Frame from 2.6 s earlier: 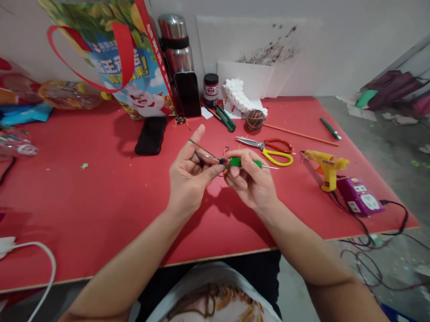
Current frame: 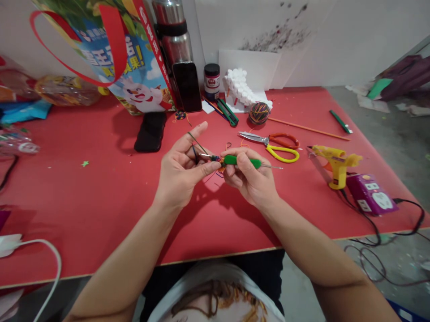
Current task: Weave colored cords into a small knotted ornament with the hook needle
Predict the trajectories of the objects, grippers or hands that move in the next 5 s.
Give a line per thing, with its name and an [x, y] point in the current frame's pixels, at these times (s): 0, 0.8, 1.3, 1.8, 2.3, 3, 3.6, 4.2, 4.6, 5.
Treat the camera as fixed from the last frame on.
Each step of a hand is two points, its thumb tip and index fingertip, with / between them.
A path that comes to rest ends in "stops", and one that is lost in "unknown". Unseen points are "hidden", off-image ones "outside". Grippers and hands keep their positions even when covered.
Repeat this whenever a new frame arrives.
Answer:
green-handled crochet hook: [241, 161] [242, 160] [243, 161] [243, 161] [242, 161] [240, 160] [237, 161] [239, 164] [233, 173] [235, 172]
left hand: [224, 165]/[208, 127] [222, 161]/[208, 127] [220, 160]/[207, 126] [220, 160]/[207, 127] [218, 159]/[202, 122] [216, 157]/[206, 128] [215, 157]/[208, 127] [222, 162]/[202, 119] [224, 158]/[200, 120] [216, 158]/[200, 124]
right hand: [239, 152]/[225, 154] [240, 150]/[227, 154] [240, 151]/[226, 153] [240, 152]/[226, 153] [241, 154]/[226, 150] [240, 152]/[227, 149] [237, 154]/[224, 149] [238, 160]/[225, 152] [225, 174]/[215, 157] [231, 176]/[218, 154]

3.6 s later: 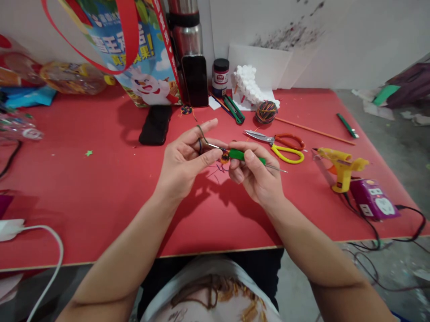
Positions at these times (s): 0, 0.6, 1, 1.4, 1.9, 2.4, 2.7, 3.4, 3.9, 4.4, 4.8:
green-handled crochet hook: [246, 157] [249, 161] [242, 170] [244, 168] [244, 170] [243, 172] [245, 175] [251, 172] [254, 173] [259, 174] [269, 178]
small multicolored knotted cord ornament: [224, 156] [226, 160] [227, 160] [222, 158] [227, 159] [227, 161] [226, 162] [216, 158] [211, 157] [207, 164] [208, 173]
left hand: [225, 152]/[218, 122] [231, 158]/[212, 114] [233, 154]/[210, 115] [226, 154]/[210, 118] [230, 155]/[209, 113] [232, 157]/[207, 116] [232, 156]/[216, 124] [220, 151]/[206, 116] [215, 152]/[201, 112] [212, 159]/[205, 114] [214, 175]/[217, 123]
right hand: [247, 151]/[233, 145] [248, 156]/[235, 148] [234, 170]/[225, 152] [240, 172]/[229, 149] unknown

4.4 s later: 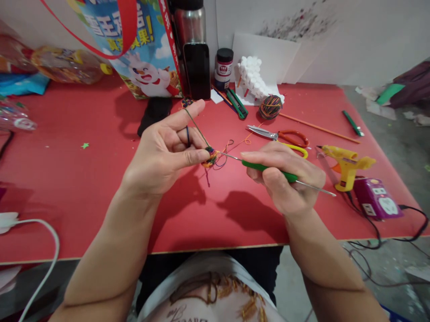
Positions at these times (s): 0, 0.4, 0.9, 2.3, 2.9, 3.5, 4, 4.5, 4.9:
green-handled crochet hook: [269, 170] [280, 174] [276, 170] [261, 146] [257, 146] [254, 146] [253, 148] [253, 155] [247, 159]
small multicolored knotted cord ornament: [210, 158] [212, 168] [217, 181] [224, 147] [228, 144] [224, 149] [222, 155] [224, 154] [226, 154]
left hand: [216, 153]/[209, 104] [218, 170]/[223, 114] [231, 181]/[244, 134] [236, 158]/[226, 110] [238, 159]/[228, 114] [228, 142]/[222, 120] [230, 151]/[222, 119] [234, 149]/[212, 108] [233, 148]/[209, 107]
right hand: [260, 171]/[245, 156] [273, 174]/[253, 165] [275, 169]/[251, 174] [262, 137]/[249, 136] [259, 135]/[246, 135] [252, 136]/[240, 137] [253, 137]/[240, 139] [251, 145]/[236, 143] [241, 154]/[229, 144]

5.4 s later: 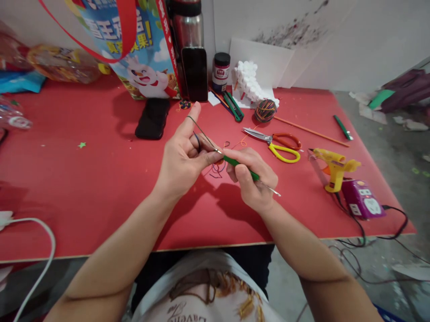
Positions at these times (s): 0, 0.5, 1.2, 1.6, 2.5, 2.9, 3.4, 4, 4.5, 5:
green-handled crochet hook: [241, 166] [242, 167] [240, 167] [238, 177] [242, 169] [244, 165] [251, 160] [253, 155] [246, 152] [242, 156]
small multicolored knotted cord ornament: [219, 158] [221, 159] [218, 159] [222, 161] [223, 159] [224, 159] [228, 158] [230, 155] [225, 151] [219, 150]
left hand: [230, 154]/[210, 103] [228, 155]/[212, 107] [225, 153]/[203, 99] [232, 156]/[210, 108] [231, 158]/[223, 118] [220, 144]/[224, 139] [210, 129]/[227, 144] [216, 136]/[228, 150] [232, 152]/[228, 143] [224, 144]/[219, 138]
right hand: [236, 167]/[225, 151] [236, 171]/[226, 150] [236, 167]/[224, 148] [228, 175]/[219, 158] [235, 167]/[224, 157] [240, 161]/[229, 152] [250, 154]/[239, 149] [254, 146]/[243, 144] [246, 150]/[237, 141] [239, 155]/[232, 144]

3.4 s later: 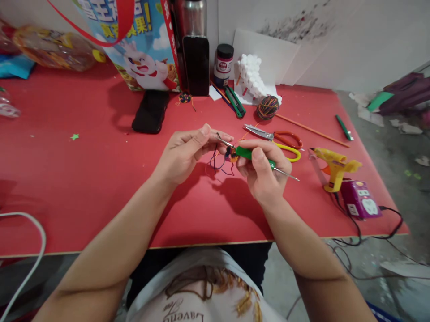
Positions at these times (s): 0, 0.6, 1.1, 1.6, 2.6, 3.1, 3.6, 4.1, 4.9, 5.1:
green-handled crochet hook: [254, 157] [256, 152] [249, 148] [245, 152] [243, 151] [233, 156] [240, 150] [242, 149] [248, 157] [249, 159]
small multicolored knotted cord ornament: [230, 154] [232, 151] [226, 147] [221, 145] [217, 144] [218, 145] [215, 144] [210, 147] [205, 162] [205, 168]
left hand: [212, 123]/[229, 140] [218, 131]/[230, 146] [234, 148]/[230, 139] [226, 140]/[221, 134] [223, 139]/[219, 129] [226, 142]/[220, 132] [221, 140]/[218, 131] [217, 144]/[216, 132] [203, 165]/[217, 164] [203, 172]/[219, 175]
right hand: [253, 151]/[242, 145] [257, 143]/[246, 140] [249, 146]/[239, 137] [241, 152]/[234, 140] [240, 150]/[232, 140] [228, 157]/[221, 140] [235, 151]/[226, 137] [238, 151]/[227, 138] [242, 161]/[230, 153] [245, 162]/[231, 159]

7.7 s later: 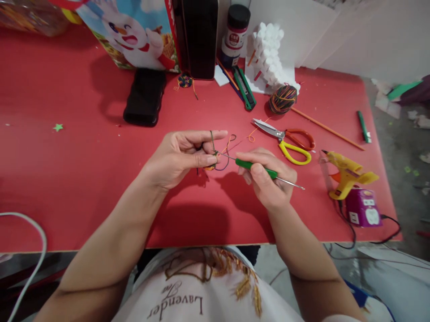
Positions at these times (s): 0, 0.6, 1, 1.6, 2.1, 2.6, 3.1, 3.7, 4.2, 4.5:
green-handled crochet hook: [257, 168] [263, 173] [263, 173] [260, 165] [260, 161] [269, 168] [256, 159] [255, 156] [254, 159] [249, 168]
small multicolored knotted cord ornament: [212, 163] [207, 186] [207, 184] [213, 179] [215, 168] [210, 178] [224, 165] [227, 158] [225, 160] [228, 162]
left hand: [222, 160]/[225, 133] [219, 191]/[236, 176] [216, 187]/[235, 177] [225, 180]/[239, 160] [225, 164]/[234, 139] [222, 176]/[243, 158] [234, 163]/[236, 139] [234, 152]/[233, 135] [234, 152]/[227, 127] [238, 156]/[233, 130]
right hand: [252, 166]/[236, 155] [259, 167]/[243, 167] [258, 168]/[244, 167] [261, 156]/[246, 160] [260, 151]/[247, 150] [268, 160]/[251, 160] [261, 150]/[246, 149] [256, 148]/[242, 144] [252, 153]/[240, 145] [246, 166]/[236, 148]

